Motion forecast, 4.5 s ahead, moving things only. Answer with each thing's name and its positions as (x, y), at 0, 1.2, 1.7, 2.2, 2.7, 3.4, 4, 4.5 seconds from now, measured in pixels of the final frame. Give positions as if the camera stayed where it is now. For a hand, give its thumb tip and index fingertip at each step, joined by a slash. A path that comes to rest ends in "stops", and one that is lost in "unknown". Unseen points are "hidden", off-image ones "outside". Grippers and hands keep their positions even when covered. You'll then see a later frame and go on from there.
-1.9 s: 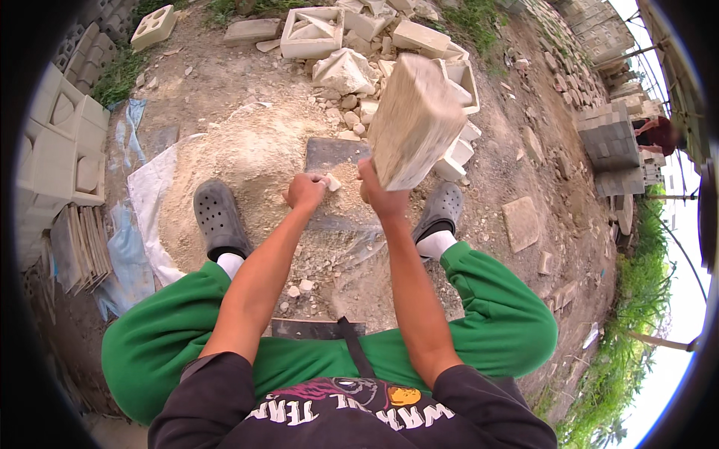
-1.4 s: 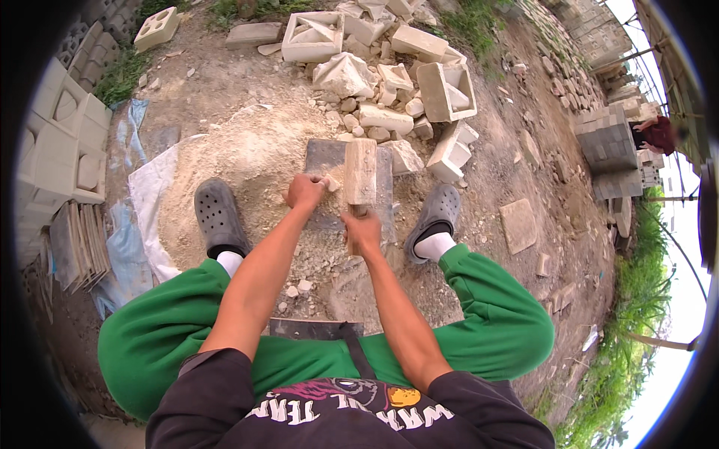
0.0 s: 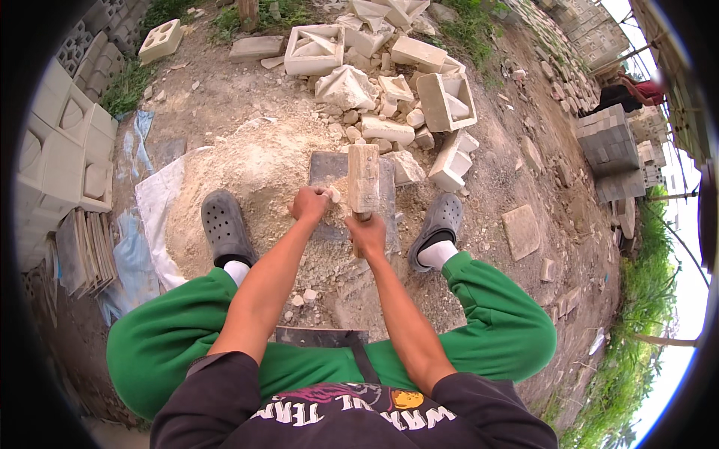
wooden block mallet: (363, 181) (372, 189) (370, 179) (367, 190) (386, 197) (376, 192) (355, 195) (380, 171)
right hand: (349, 220)/(356, 223) (356, 225)/(360, 230) (354, 220)/(358, 223) (353, 229)/(358, 233) (369, 233)/(372, 237) (359, 227)/(364, 230) (348, 233)/(354, 235) (353, 207)/(360, 200)

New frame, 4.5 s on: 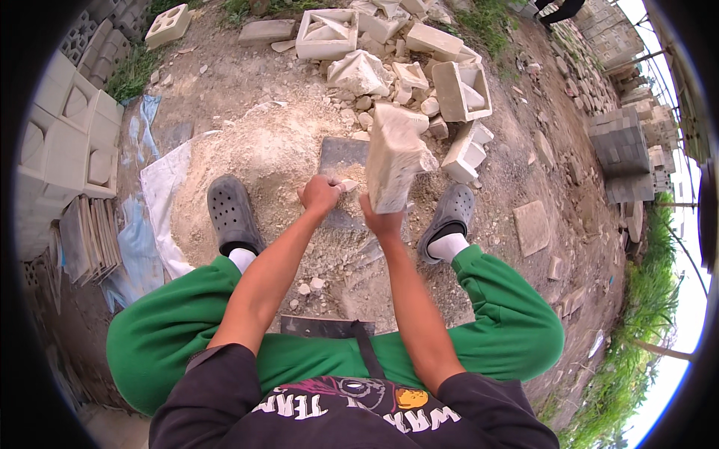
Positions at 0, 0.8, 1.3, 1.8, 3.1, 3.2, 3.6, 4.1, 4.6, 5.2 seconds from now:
wooden block mallet: (394, 159) (371, 177) (377, 180) (374, 182) (386, 178) (381, 178) (425, 117) (390, 184) (390, 177) (381, 180)
right hand: (365, 195)/(373, 188) (361, 214)/(367, 218) (363, 206)/(372, 206) (364, 219)/(371, 221) (369, 215)/(374, 218) (368, 217)/(373, 220) (382, 168)/(387, 165) (370, 220)/(376, 224) (373, 214)/(377, 218) (367, 217)/(370, 222)

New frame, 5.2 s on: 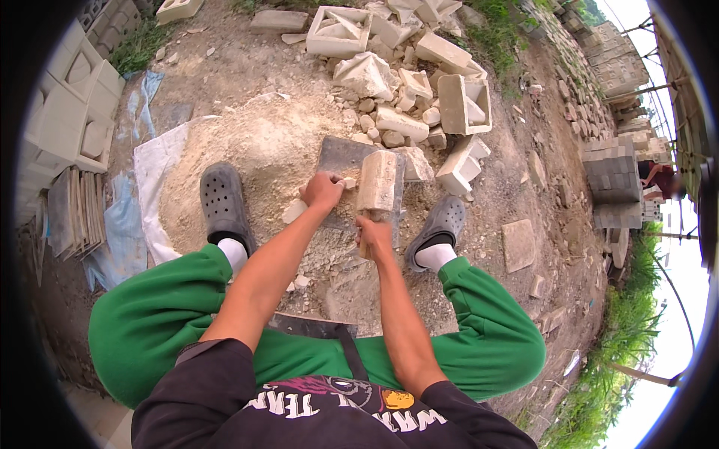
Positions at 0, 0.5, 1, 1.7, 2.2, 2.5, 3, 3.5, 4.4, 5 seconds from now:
wooden block mallet: (376, 184) (373, 186) (365, 187) (396, 172) (383, 175) (378, 177) (402, 145) (367, 181) (401, 194) (409, 189)
left hand: (343, 183)/(341, 184) (342, 183)/(338, 182) (338, 183)/(335, 175) (341, 191)/(338, 174) (343, 195)/(338, 186) (346, 190)/(341, 186) (335, 171)/(332, 170) (330, 167)/(327, 165) (350, 205)/(346, 198) (359, 241)/(344, 247)
right hand: (358, 220)/(361, 225) (356, 224)/(362, 227) (349, 224)/(352, 231) (372, 209)/(373, 212) (366, 215)/(369, 217) (361, 215)/(363, 219) (373, 190)/(379, 190) (349, 222)/(355, 222) (376, 222)/(378, 229) (381, 221)/(384, 228)

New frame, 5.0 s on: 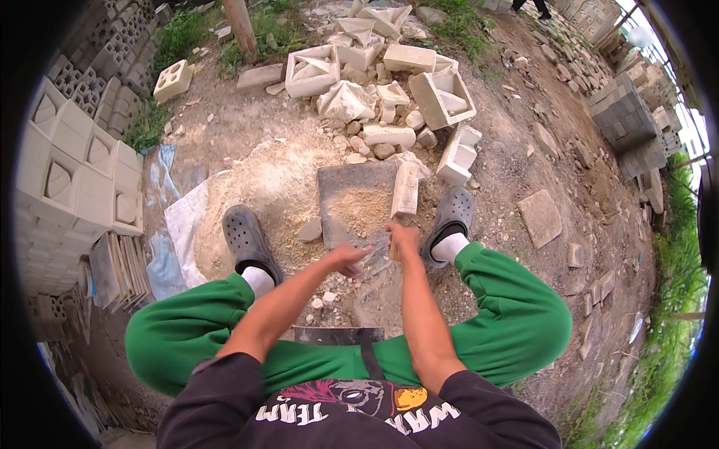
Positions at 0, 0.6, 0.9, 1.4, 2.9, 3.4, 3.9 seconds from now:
wooden block mallet: (404, 192) (454, 185) (422, 197) (360, 206) hidden (447, 193) (415, 191)
square gray tile: (361, 208) (351, 203) (345, 189) (307, 167) (309, 156) (352, 177) (355, 195)
left hand: (371, 252)/(360, 261) (382, 228)/(381, 227) (360, 206)/(363, 206) (317, 186)/(319, 188) (327, 185)/(333, 187) (379, 198)/(381, 199) (350, 217)/(343, 216)
right hand: (387, 228)/(391, 235) (428, 210)/(431, 214) (397, 217)/(397, 223) (335, 218)/(342, 226) (353, 204)/(344, 207) (426, 211)/(427, 215) (393, 218)/(395, 223)

